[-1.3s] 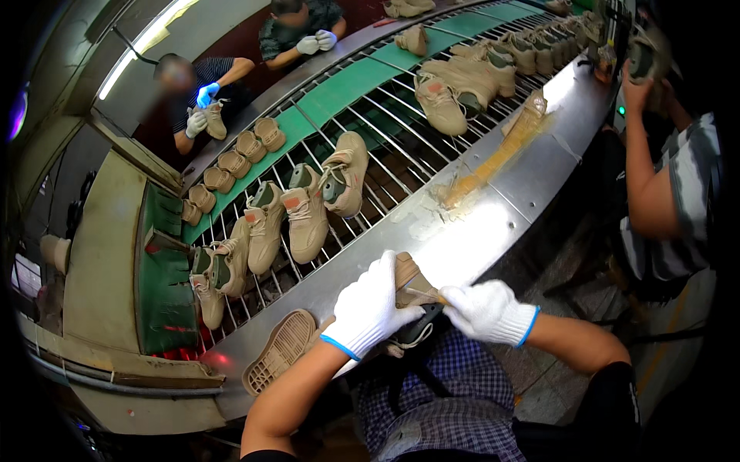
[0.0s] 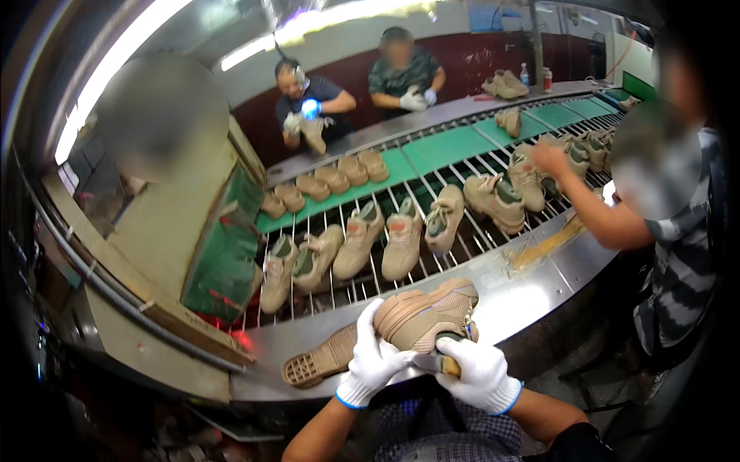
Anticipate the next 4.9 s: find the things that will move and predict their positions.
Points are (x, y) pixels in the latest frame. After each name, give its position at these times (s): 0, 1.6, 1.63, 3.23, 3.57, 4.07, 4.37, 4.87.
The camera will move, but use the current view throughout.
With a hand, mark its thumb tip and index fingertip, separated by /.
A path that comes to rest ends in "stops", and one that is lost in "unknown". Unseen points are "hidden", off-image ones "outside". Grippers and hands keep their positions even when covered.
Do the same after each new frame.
beige sneaker with sole: (425, 320) (434, 334) (434, 334) (499, 178) (524, 176) stops
beige sneaker upper on a last: (525, 179) (525, 179) (525, 179) (525, 179) (552, 167) (427, 371) (487, 357) (454, 396)
tan rubber shoe sole: (324, 356) (324, 356) (324, 356) (324, 356) (324, 356) (324, 356) (324, 356) (353, 378)
knife with wooden handle: (439, 364) (508, 292) stops
left hand: (421, 357)/(379, 303) (414, 333)/(408, 312) (418, 329)/(410, 308) (351, 266)/(350, 237) (332, 319)/(323, 293) (430, 360)/(443, 341) (425, 372)/(422, 349) (343, 339)/(347, 336)
right hand: (438, 376)/(445, 347) (452, 300)/(441, 273) (451, 299)/(442, 275) (529, 180)/(540, 174) (556, 167)/(562, 159) (445, 377)/(427, 345) (507, 350)/(457, 372) (479, 367)/(435, 386)

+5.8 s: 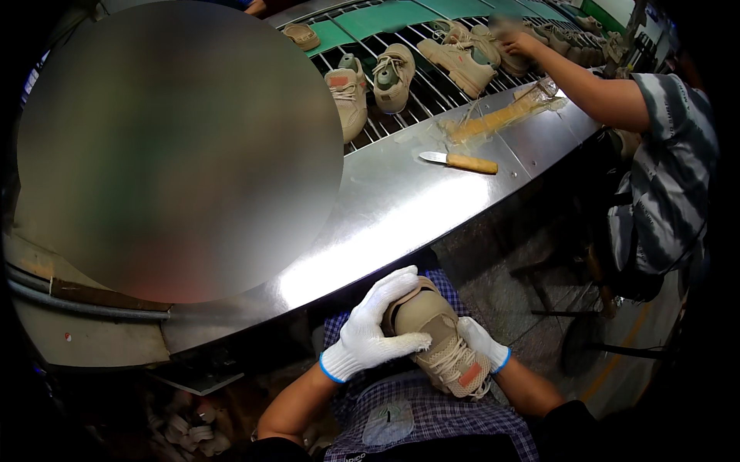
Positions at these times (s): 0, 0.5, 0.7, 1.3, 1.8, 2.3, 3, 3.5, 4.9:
beige sneaker upper on a last: (439, 341) (450, 339) (456, 333) (468, 328) (471, 337) (467, 332) (454, 333) (455, 340) (328, 352)
tan rubber shoe sole: (401, 307) (417, 305) (423, 304) (441, 301) (458, 290) (450, 300) (437, 286) (442, 303) (342, 302)
left hand: (425, 345)/(414, 279) (437, 327)/(424, 268) (445, 311)/(441, 260) (448, 334)/(449, 265) (440, 310)/(461, 268) (440, 322)/(461, 275) (430, 300)/(455, 258) (430, 323)/(457, 270) (320, 323)/(318, 275)
right hand: (448, 324)/(426, 327) (460, 302)/(426, 313) (479, 298)/(436, 315) (490, 297)/(447, 308) (503, 309)/(449, 318) (484, 326)/(459, 322) (474, 325)/(448, 325) (475, 332)/(447, 329) (382, 337)/(358, 307)

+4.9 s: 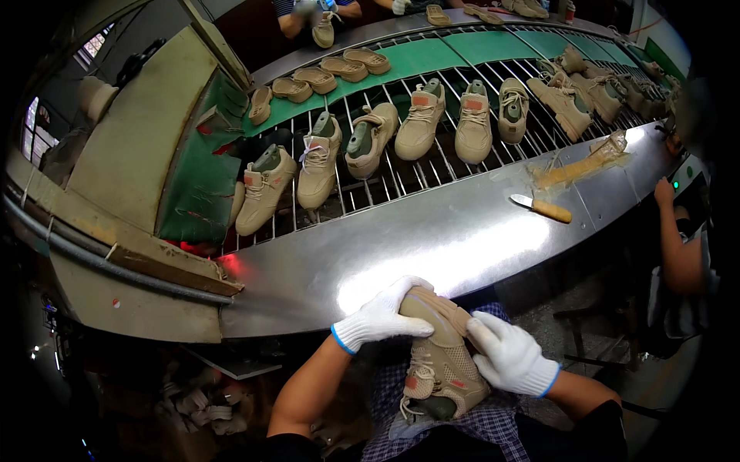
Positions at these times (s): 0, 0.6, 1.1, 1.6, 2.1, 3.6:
tan rubber shoe sole: (451, 314) (473, 332) (458, 326) (452, 329) (446, 321) hidden
left hand: (433, 331)/(431, 287) (435, 320)/(428, 277) (441, 288)/(437, 290) (435, 282)/(428, 291) (418, 275)/(423, 279) (438, 383)/(433, 323)
right hand: (483, 349)/(473, 321) (424, 284)/(436, 275) (467, 352)/(462, 306) (456, 340)/(440, 299) (448, 375)/(444, 326) (428, 347)/(422, 310)

